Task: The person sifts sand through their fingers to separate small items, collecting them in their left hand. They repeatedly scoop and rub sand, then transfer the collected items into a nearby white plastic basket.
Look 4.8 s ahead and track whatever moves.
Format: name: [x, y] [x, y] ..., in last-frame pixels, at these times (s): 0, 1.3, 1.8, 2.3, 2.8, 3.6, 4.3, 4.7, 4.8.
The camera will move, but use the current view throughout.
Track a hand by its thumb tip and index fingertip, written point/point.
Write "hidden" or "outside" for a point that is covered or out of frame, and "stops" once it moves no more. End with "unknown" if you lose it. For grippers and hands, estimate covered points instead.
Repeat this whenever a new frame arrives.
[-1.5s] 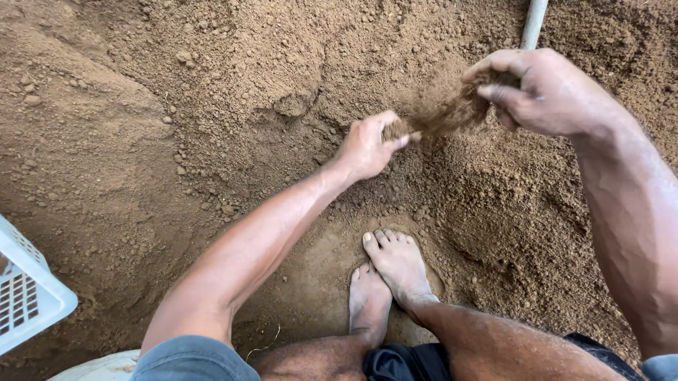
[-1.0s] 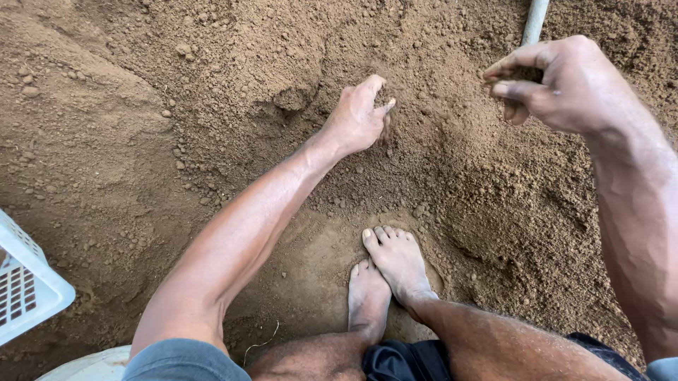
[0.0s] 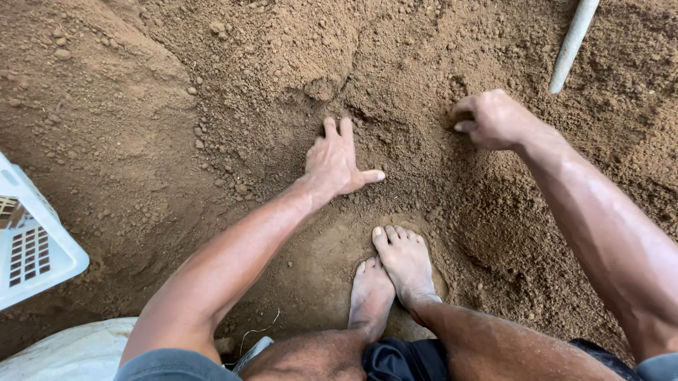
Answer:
handful of small soil clumps: hidden [390, 133] [374, 126] [364, 133] [364, 130] [343, 140] [338, 135] [339, 140] [336, 142]
left hand: [384, 178]/[341, 126] [401, 140]/[394, 141] [384, 141]/[377, 126] [374, 144]/[368, 134] [373, 142]/[367, 129] [356, 145]/[350, 135] [345, 144]/[348, 137] [347, 150]/[347, 144] [344, 150]/[345, 144]
right hand: [465, 124]/[453, 119] [500, 110]/[498, 111] [504, 105]/[503, 91] [476, 128]/[480, 127] [484, 115]/[483, 127] [392, 68]/[393, 58] [418, 133]/[419, 135] [391, 127]/[396, 122] [391, 128]/[397, 122]

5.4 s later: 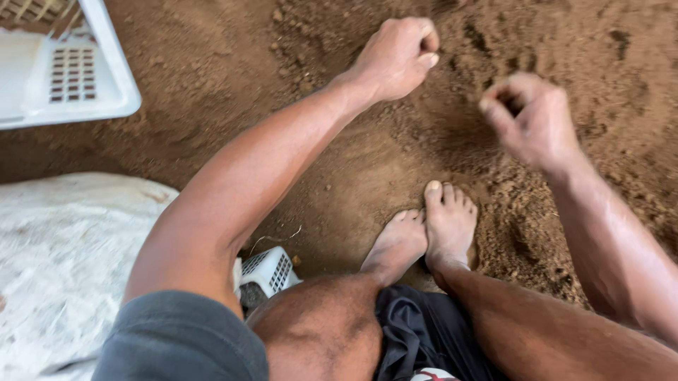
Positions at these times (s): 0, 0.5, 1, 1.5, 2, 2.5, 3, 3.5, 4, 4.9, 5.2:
handful of small soil clumps: hidden hidden hidden hidden [488, 46] [509, 36] hidden hidden hidden hidden hidden
left hand: [433, 57]/[431, 56] [415, 65]/[411, 64] [441, 70]/[435, 40] [489, 71]/[470, 13] [500, 55]/[492, 38] [515, 28]/[524, 16] [544, 43]/[536, 48] [558, 48]/[512, 67] [517, 120]/[581, 69] [545, 71]/outside [583, 23]/outside
right hand: [487, 109]/[488, 111] [391, 188]/[390, 186] [483, 132]/[487, 121] [420, 202]/[426, 182] [414, 206]/[421, 184] [418, 204]/[423, 186] [416, 206]/[419, 188] [470, 198]/[465, 170] [628, 120]/[606, 102] outside/[676, 54] outside

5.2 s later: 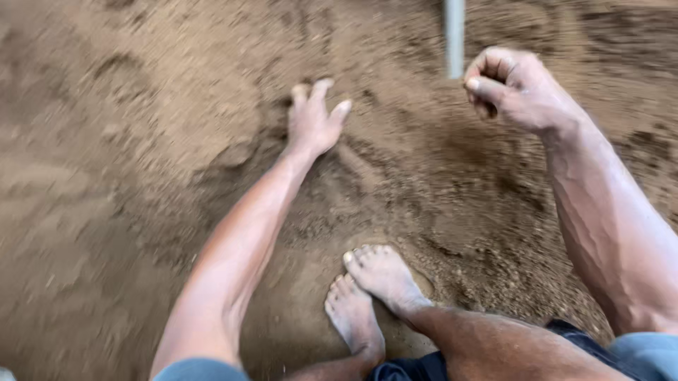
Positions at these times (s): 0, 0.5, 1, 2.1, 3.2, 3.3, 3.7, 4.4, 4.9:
handful of small soil clumps: hidden hidden [330, 147] hidden hidden hidden [337, 128] hidden hidden
left hand: [346, 107]/[327, 83] [382, 116]/[363, 114] [330, 155]/[324, 139] [398, 88]/[378, 33] [341, 92]/[344, 69] [340, 117]/[331, 99] [343, 132]/[339, 125] [330, 156]/[332, 166] [320, 162]/[322, 169]
right hand: [454, 100]/[454, 103] [369, 272]/[361, 252] [335, 93]/[321, 60] [443, 46]/[420, 30] [463, 40]/[464, 43] [466, 51]/[463, 52] [447, 96]/[441, 78] [451, 64]/[444, 65] [431, 102]/[436, 110]

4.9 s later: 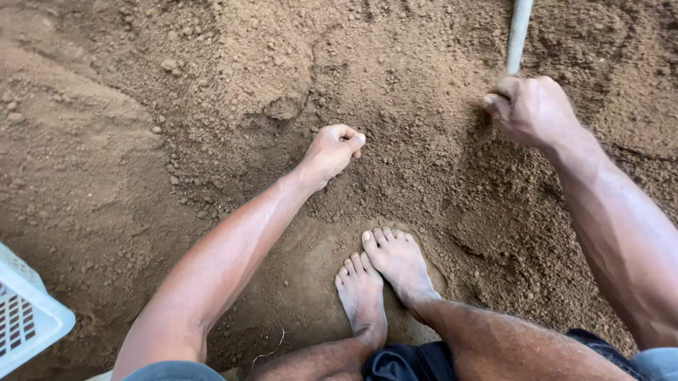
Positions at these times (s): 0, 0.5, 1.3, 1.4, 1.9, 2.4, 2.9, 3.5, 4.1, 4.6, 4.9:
left hand: [363, 138]/[364, 145] [356, 141]/[355, 149] [346, 146]/[345, 154] [346, 145]/[346, 153] [349, 146]/[347, 156] [356, 143]/[355, 149] stops
right hand: [492, 98]/[494, 107] [462, 91]/[460, 94] [415, 146]/[414, 149] [413, 163]/[413, 163] [414, 184]/[413, 172] [486, 160]/[482, 159] [464, 175]/[466, 168] [475, 186]/[477, 186] [462, 177]/[464, 176] [452, 206]/[455, 207] [453, 210]/[458, 207]

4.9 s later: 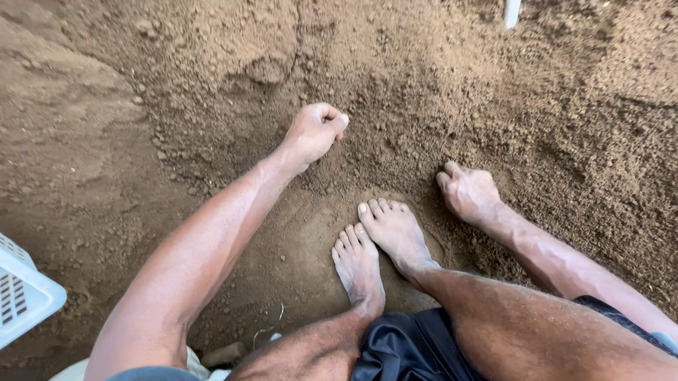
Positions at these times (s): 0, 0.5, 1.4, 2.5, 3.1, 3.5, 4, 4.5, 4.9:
left hand: [345, 119]/[343, 128] [343, 124]/[346, 119] [347, 118]/[347, 129] [285, 219]/[284, 219] [304, 191]/[291, 186] [344, 145]/[335, 133] [369, 112]/[346, 95] [381, 92]/[365, 79] [378, 82]/[368, 88]
right hand: [445, 184]/[450, 181] [522, 128]/[526, 120] [432, 119]/[432, 72] [333, 141]/[313, 138] outside outside [362, 26]/[354, 25] outside outside

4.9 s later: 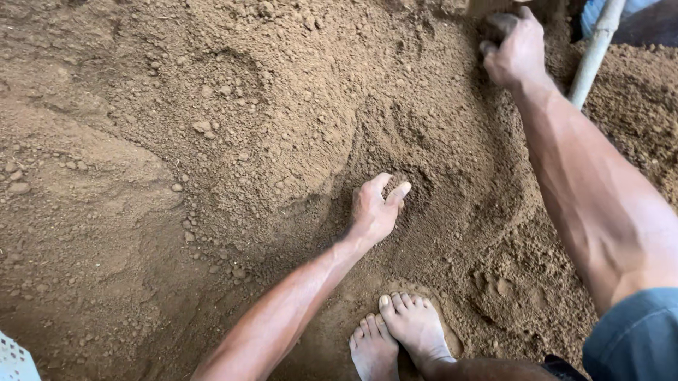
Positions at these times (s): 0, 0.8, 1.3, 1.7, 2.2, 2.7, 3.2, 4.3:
handful of small soil clumps: [391, 188] [412, 139] [438, 176] [459, 205] [422, 204] hidden hidden hidden
left hand: [406, 187]/[394, 188] [415, 149]/[415, 124] [439, 124]/[443, 110] [480, 200]/[452, 212] [432, 213]/[441, 200] [390, 249]/[394, 243] [353, 251]/[354, 249] [373, 246]/[383, 233]
right hand: [490, 43]/[491, 11] [532, 155]/[524, 158] [505, 165]/[504, 153] [531, 160]/[525, 164] [469, 132]/[471, 104] [493, 138]/[487, 133] [447, 234]/[457, 222] [413, 172]/[409, 176]

